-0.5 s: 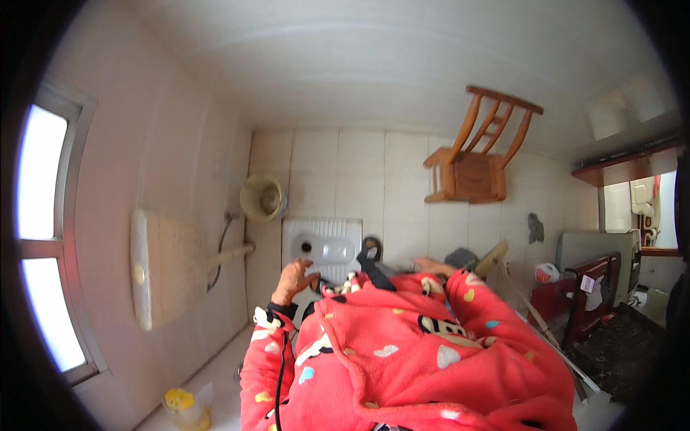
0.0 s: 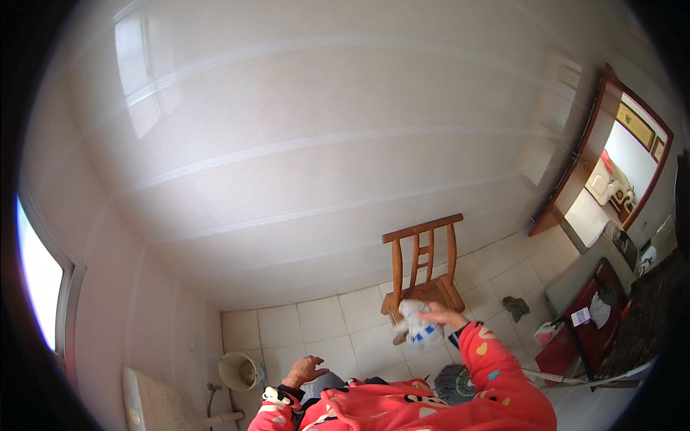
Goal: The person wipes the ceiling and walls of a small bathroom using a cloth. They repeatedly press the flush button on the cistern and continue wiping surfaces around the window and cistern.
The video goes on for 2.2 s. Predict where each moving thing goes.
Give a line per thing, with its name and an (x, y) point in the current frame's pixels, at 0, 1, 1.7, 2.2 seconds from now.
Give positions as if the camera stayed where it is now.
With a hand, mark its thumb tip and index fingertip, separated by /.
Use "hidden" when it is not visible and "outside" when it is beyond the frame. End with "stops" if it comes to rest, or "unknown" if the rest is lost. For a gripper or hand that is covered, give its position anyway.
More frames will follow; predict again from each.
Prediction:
white cloth with blue squares: (419, 324) (470, 101) (410, 119) (419, 54)
left hand: (328, 371)/(321, 362) (331, 307)/(325, 300) (332, 293)/(324, 289) (333, 305)/(324, 302)
right hand: (418, 317)/(415, 312) (481, 80)/(484, 82) (403, 130)/(388, 121) (405, 70)/(402, 54)

